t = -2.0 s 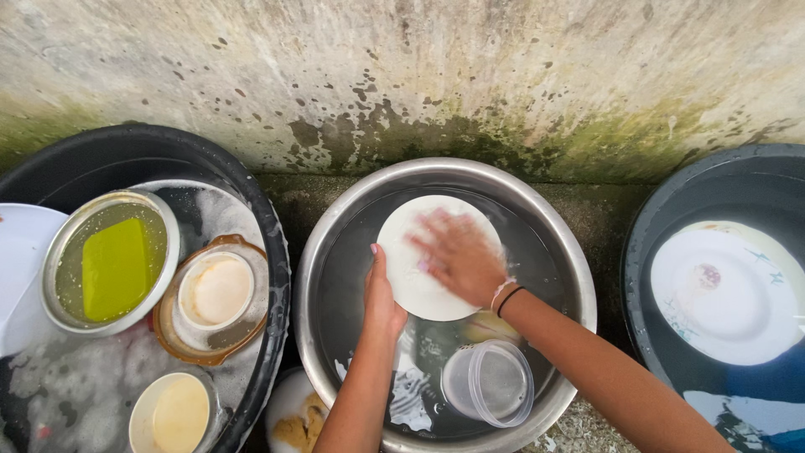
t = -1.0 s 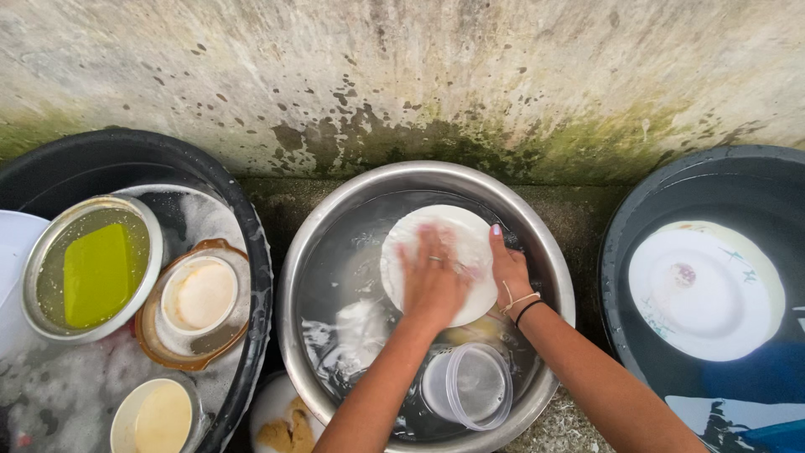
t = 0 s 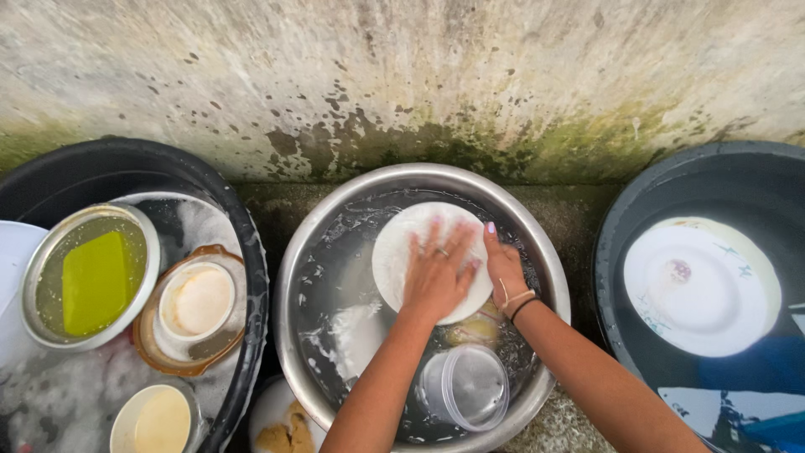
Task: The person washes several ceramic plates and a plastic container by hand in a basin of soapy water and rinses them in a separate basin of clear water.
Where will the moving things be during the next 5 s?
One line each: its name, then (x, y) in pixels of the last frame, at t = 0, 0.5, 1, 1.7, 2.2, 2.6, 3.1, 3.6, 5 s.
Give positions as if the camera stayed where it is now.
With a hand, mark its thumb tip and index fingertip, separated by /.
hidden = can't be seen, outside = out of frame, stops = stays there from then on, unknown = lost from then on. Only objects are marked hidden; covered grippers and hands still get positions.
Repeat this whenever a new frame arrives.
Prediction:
left hand: (477, 262)/(471, 225) (465, 258)/(448, 217) (467, 265)/(459, 223) (461, 261)/(445, 221) (464, 258)/(437, 216) (463, 261)/(439, 219) (467, 264)/(451, 219) (471, 263)/(454, 219) (470, 273)/(465, 234)

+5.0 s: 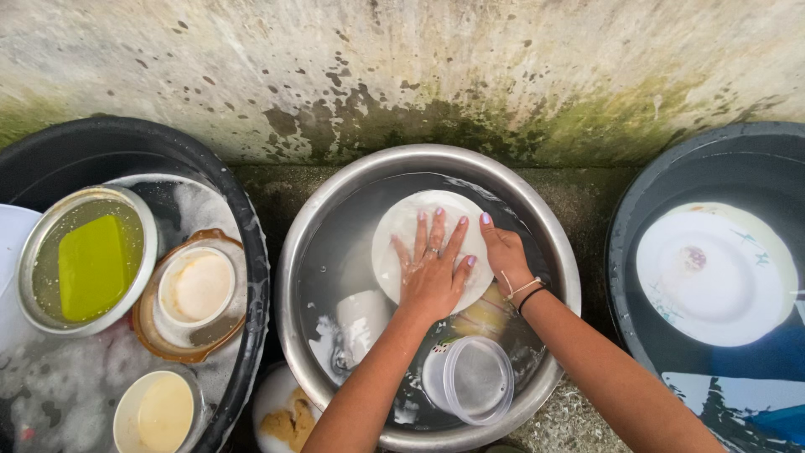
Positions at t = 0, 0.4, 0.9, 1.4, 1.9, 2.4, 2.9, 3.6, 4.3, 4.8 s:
plain white ceramic plate: (434, 252) (433, 260) (435, 252) (429, 243) (457, 237) (458, 237) (455, 207) (459, 220) (418, 236) (428, 249)
left hand: (471, 260)/(465, 220) (477, 256)/(468, 214) (454, 256)/(443, 215) (389, 221)/(357, 241) (347, 227)/(363, 225) (486, 115)/(491, 152) (497, 261)/(480, 199) (412, 225)/(387, 203) (380, 223)/(364, 231) (458, 234)/(443, 198)
right hand: (484, 217)/(473, 243) (481, 218)/(471, 245) (490, 219)/(476, 245) (466, 230)/(465, 232) (479, 208)/(480, 214) (463, 195)/(466, 190) (499, 153)/(489, 172) (520, 172)/(501, 192) (474, 211)/(463, 229) (485, 213)/(477, 248)

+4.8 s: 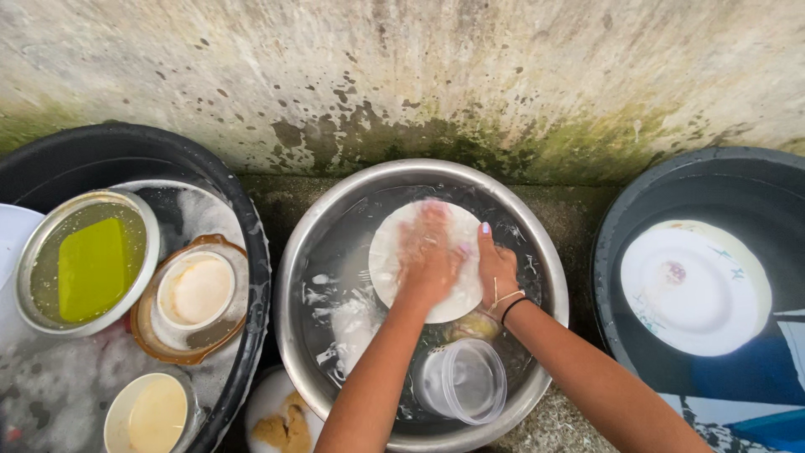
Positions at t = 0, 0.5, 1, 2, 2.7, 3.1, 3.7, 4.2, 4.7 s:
plain white ceramic plate: (429, 260) (432, 264) (441, 241) (462, 242) (456, 243) (469, 239) (476, 233) (483, 225) (463, 243)
left hand: (459, 246)/(445, 211) (387, 232)/(384, 221) (459, 145)/(464, 182) (388, 205)/(406, 207) (511, 204)/(524, 192) (503, 261)/(486, 210) (514, 246)/(491, 189) (352, 234)/(355, 222) (492, 145)/(499, 176)
right hand: (484, 228)/(476, 261) (456, 240)/(456, 246) (434, 213)/(437, 205) (519, 201)/(481, 201) (524, 202)/(479, 202) (543, 200)/(485, 196) (562, 199)/(502, 193) (527, 193)/(501, 200) (481, 196)/(471, 191)

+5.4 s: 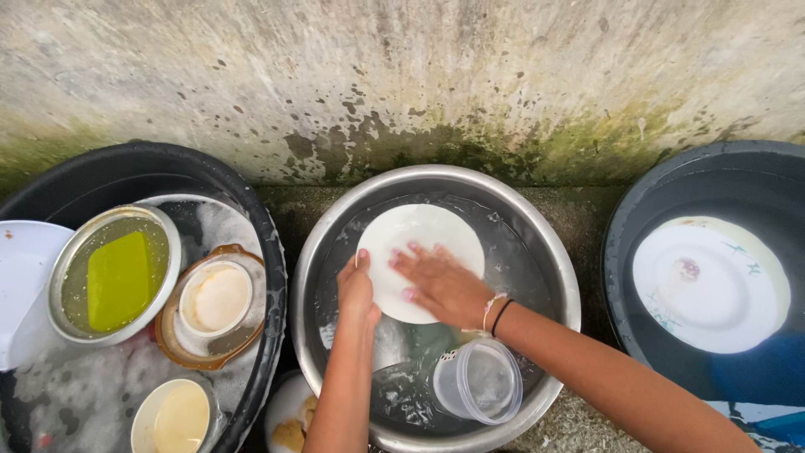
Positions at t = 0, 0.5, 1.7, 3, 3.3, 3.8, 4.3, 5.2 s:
plain white ceramic plate: (420, 263) (443, 244) (433, 246) (640, 222) (652, 260) (730, 278) (714, 267) (713, 283)
left hand: (363, 250)/(375, 244) (378, 233)/(394, 226) (365, 229)/(383, 226) (629, 218)/(616, 175) (674, 254)/(632, 217) (648, 289)/(635, 236) (614, 271)/(599, 214) (429, 344)/(425, 296)
right hand: (403, 297)/(390, 258) (405, 262)/(398, 216) (407, 273)/(392, 229) (670, 214)/(638, 211) (690, 254)/(689, 254) (677, 259)/(700, 226) (655, 251)/(663, 226) (462, 318)/(464, 265)

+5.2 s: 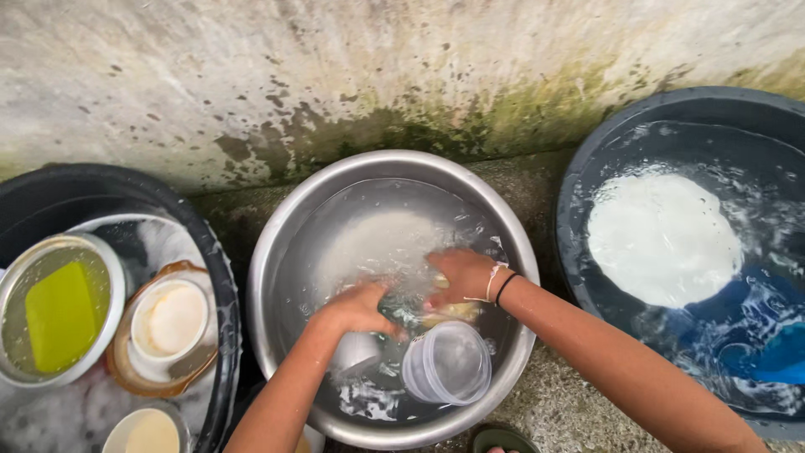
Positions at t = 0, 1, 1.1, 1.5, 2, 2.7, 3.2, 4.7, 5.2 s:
clear plastic container with label: (448, 364) (434, 338) (427, 322) (403, 250) (411, 231) (380, 225) (391, 220) (387, 234) (395, 243)
left hand: (397, 339)/(391, 290) (413, 308)/(383, 294) (402, 297)/(374, 277) (355, 236)/(299, 232) (390, 293)/(413, 257) (415, 230)/(405, 210) (394, 271)/(402, 229) (410, 271)/(398, 251) (422, 272)/(399, 256)
right hand: (427, 308)/(425, 255) (444, 316)/(429, 289) (436, 300)/(426, 278) (421, 244)/(427, 241) (426, 211)/(429, 203) (410, 228)/(416, 212) (414, 220)/(416, 209) (388, 248)/(384, 206) (404, 241)/(391, 225)

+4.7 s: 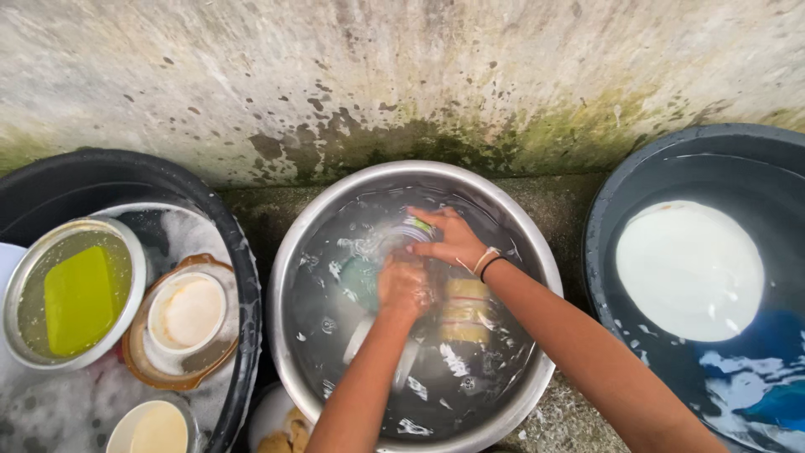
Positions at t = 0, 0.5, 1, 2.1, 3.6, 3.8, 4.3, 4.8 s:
clear plastic container with label: (411, 239) (419, 249) (424, 249) (428, 249) (412, 230) (403, 226) (426, 203) (403, 218)
left hand: (429, 278)/(418, 257) (442, 280)/(419, 262) (436, 287)/(435, 279) (445, 292)/(447, 267) (411, 267)/(417, 254) (411, 259)/(423, 242) (400, 172)/(412, 185) (397, 202)/(393, 204)
right hand: (413, 253)/(411, 211) (429, 248)/(415, 230) (431, 244)/(419, 222) (429, 239)/(424, 227) (446, 233)/(440, 216) (447, 234)/(443, 225) (472, 197)/(428, 216) (441, 231)/(454, 188)

